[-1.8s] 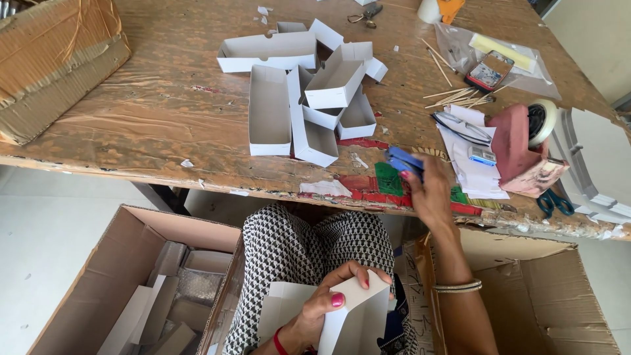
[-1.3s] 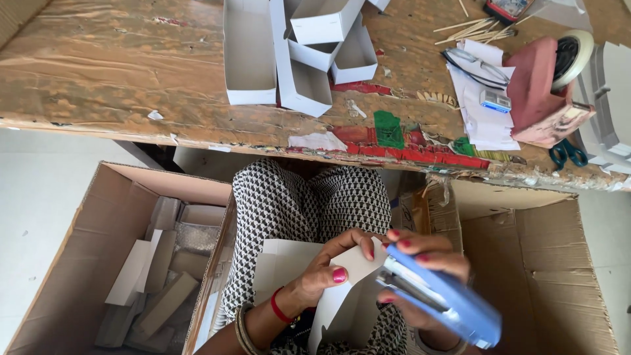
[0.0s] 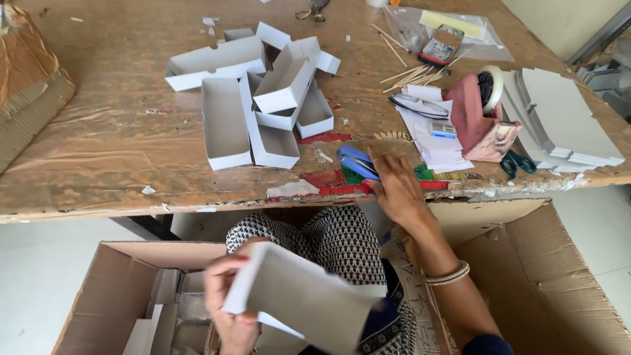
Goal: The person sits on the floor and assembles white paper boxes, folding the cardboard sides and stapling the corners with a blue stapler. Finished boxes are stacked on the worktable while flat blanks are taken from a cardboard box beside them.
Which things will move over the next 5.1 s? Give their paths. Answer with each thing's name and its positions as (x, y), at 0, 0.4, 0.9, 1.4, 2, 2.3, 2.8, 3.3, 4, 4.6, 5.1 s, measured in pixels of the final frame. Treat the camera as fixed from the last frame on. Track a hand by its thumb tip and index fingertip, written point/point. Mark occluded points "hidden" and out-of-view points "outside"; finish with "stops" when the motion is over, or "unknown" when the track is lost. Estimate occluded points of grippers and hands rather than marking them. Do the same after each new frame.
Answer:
blue stapler: (359, 164) (366, 156) (366, 156) (366, 156) (359, 155) (401, 168) (359, 298) (369, 272) (378, 164) (372, 160) (372, 160)
white paper box: (301, 296) (369, 221) (344, 301) (353, 318) (346, 310) (337, 307) (335, 328) (336, 309) (317, 148) (294, 73) (294, 73)
white paper box: (280, 310) (280, 310) (280, 310) (280, 310) (280, 310) (280, 310) (280, 310) (280, 310) (280, 310) (322, 318) (331, 322)
left hand: (262, 315)/(254, 261) (359, 315)/(325, 264) (331, 301)/(327, 263) (336, 312)/(334, 303) (325, 308)/(346, 298) (324, 299)/(342, 287) (344, 311)/(363, 295) (327, 302)/(350, 258) (299, 213)/(248, 173) (316, 303)/(316, 295) (312, 317)/(321, 310)
right hand: (372, 185)/(373, 145) (374, 219)/(385, 183) (375, 290)/(355, 277) (384, 275)/(371, 282) (355, 171)/(371, 142) (409, 185)/(396, 165) (347, 338)/(368, 302) (362, 310)/(382, 281) (377, 175)/(381, 149) (337, 298)/(332, 282) (354, 313)/(346, 300)

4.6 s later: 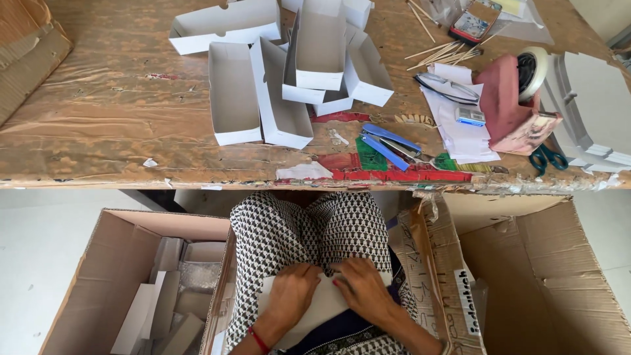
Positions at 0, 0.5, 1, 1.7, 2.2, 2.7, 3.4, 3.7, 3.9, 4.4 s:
blue stapler: (390, 146) (390, 146) (390, 146) (390, 146) (390, 146) (389, 142) (381, 309) (363, 312) (370, 288) (398, 253)
white paper box: (321, 301) (330, 307) (349, 257) (348, 299) (347, 315) (340, 316) (325, 311) (313, 319) (316, 311) (344, 311)
left hand: (316, 284)/(317, 275) (311, 297)/(320, 291) (340, 298)/(317, 246) (336, 285)/(335, 244) (336, 293)/(335, 279) (323, 289)/(348, 274) (330, 289)/(354, 271) (336, 298)/(363, 273) (327, 286)/(365, 242) (337, 295)/(363, 271)
right hand: (338, 281)/(334, 264) (355, 297)/(348, 284) (364, 267)/(380, 222) (391, 264)/(360, 254) (395, 258)/(378, 259) (382, 158)/(394, 131) (362, 322)/(391, 278) (340, 322)/(362, 290) (358, 314)/(380, 268) (388, 281)/(386, 226)

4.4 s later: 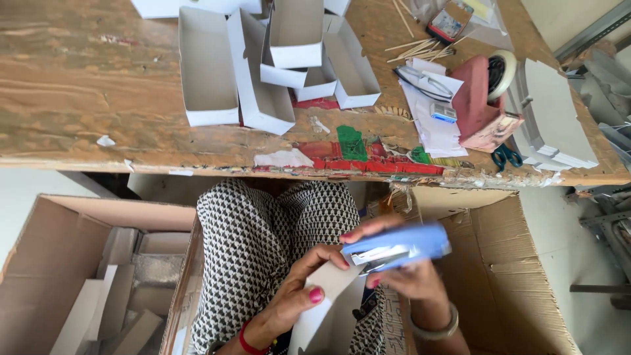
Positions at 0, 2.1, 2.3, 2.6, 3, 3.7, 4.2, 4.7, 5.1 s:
blue stapler: (396, 248) (343, 145) (322, 149) (407, 205) (382, 330) (395, 304) (371, 202) (356, 132) (356, 132)
white paper box: (328, 308) (289, 310) (295, 310) (315, 316) (319, 326) (323, 317) (279, 145) outside outside
left hand: (317, 293)/(341, 269) (269, 281)/(272, 289) (279, 286)/(280, 290) (301, 289)/(319, 279) (320, 301)/(343, 282) (314, 303)/(335, 265) (259, 185)/(203, 136) (343, 91)/(345, 80) (374, 188)/(382, 182)
right hand: (368, 278)/(368, 224) (331, 163)/(351, 137) (321, 163)/(332, 135) (395, 224)/(383, 190) (324, 334)/(354, 298) (345, 299)/(366, 274) (377, 156)/(380, 120) (456, 147)/(454, 136) (521, 130)/(550, 129)

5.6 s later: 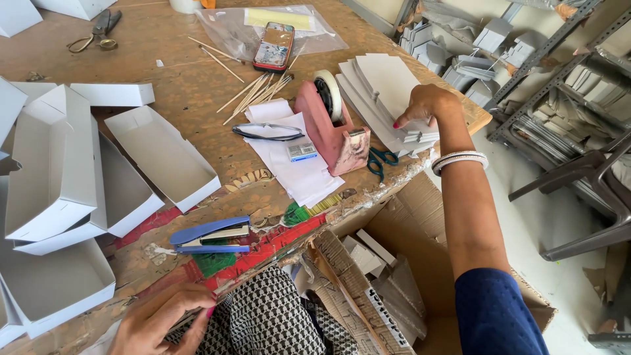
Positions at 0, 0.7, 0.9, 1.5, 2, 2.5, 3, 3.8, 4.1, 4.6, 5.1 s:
stack of flat box blanks: hidden (440, 67) (505, 188) outside outside outside outside outside outside outside outside
left hand: (211, 310)/(209, 302) (207, 313)/(207, 299) outside outside outside outside (192, 340)/(187, 343) outside outside outside outside
right hand: (398, 130)/(417, 116) (493, 84)/(485, 74) (573, 228)/(552, 201) outside outside outside (204, 338)/(201, 326) outside outside outside outside

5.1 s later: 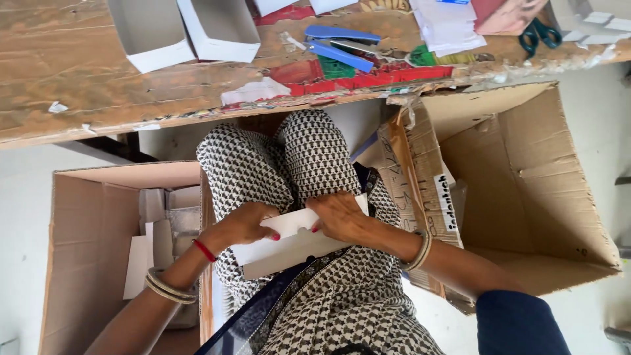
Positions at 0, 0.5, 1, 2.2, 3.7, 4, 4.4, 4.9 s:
blue stapler: (342, 46) (342, 46) (342, 46) (342, 46) (342, 46) (342, 46) (379, 43) (381, 251)
stack of flat box blanks: (299, 240) (302, 229) (303, 224) (254, 239) stops
white paper box: hidden hidden hidden (240, 185) (337, 243) (327, 237) (325, 225) (319, 260)
left hand: (281, 239)/(281, 223) (273, 222)/(276, 216) (308, 235)/(284, 199) (247, 207)/(228, 184) (317, 257)/(321, 253) (295, 236)/(320, 228) (303, 227)/(329, 209) (317, 230)/(343, 203)
right hand: (326, 222)/(321, 216) (317, 219)/(320, 206) (309, 235)/(316, 200) (312, 237)/(289, 200) (382, 210)/(370, 218) (354, 145)/(360, 136) (370, 70)/(373, 42) (336, 261)/(362, 215)

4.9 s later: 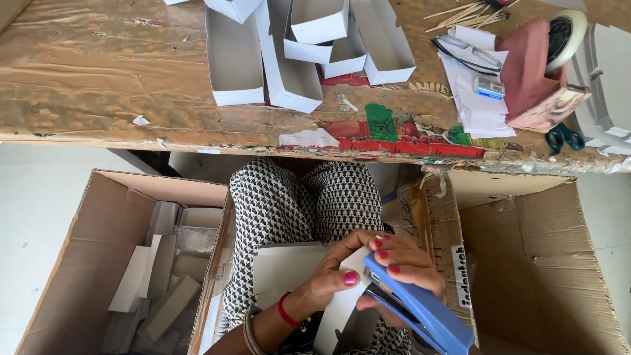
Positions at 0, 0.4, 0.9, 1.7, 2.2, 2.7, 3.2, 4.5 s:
blue stapler: (418, 304) (429, 308) (447, 265) (387, 126) (387, 126) (387, 126) (381, 117) (437, 281)
white paper box: (347, 304) (351, 299) (363, 298) (363, 224) (352, 270) (369, 289) (368, 281) (357, 288)
left hand: (350, 274)/(374, 251) (347, 276)/(381, 238) (344, 292)/(369, 264) (342, 270)/(318, 221) (329, 276)/(339, 257) (340, 288)/(347, 282) (344, 279)/(369, 270) (347, 269)/(370, 231)
right hand: (365, 308)/(397, 266) (364, 314)/(395, 277) (394, 281)/(409, 242) (367, 235)/(385, 186) (383, 272)/(363, 260) (408, 258)/(396, 264) (383, 137)/(398, 102) (380, 285)/(412, 252)

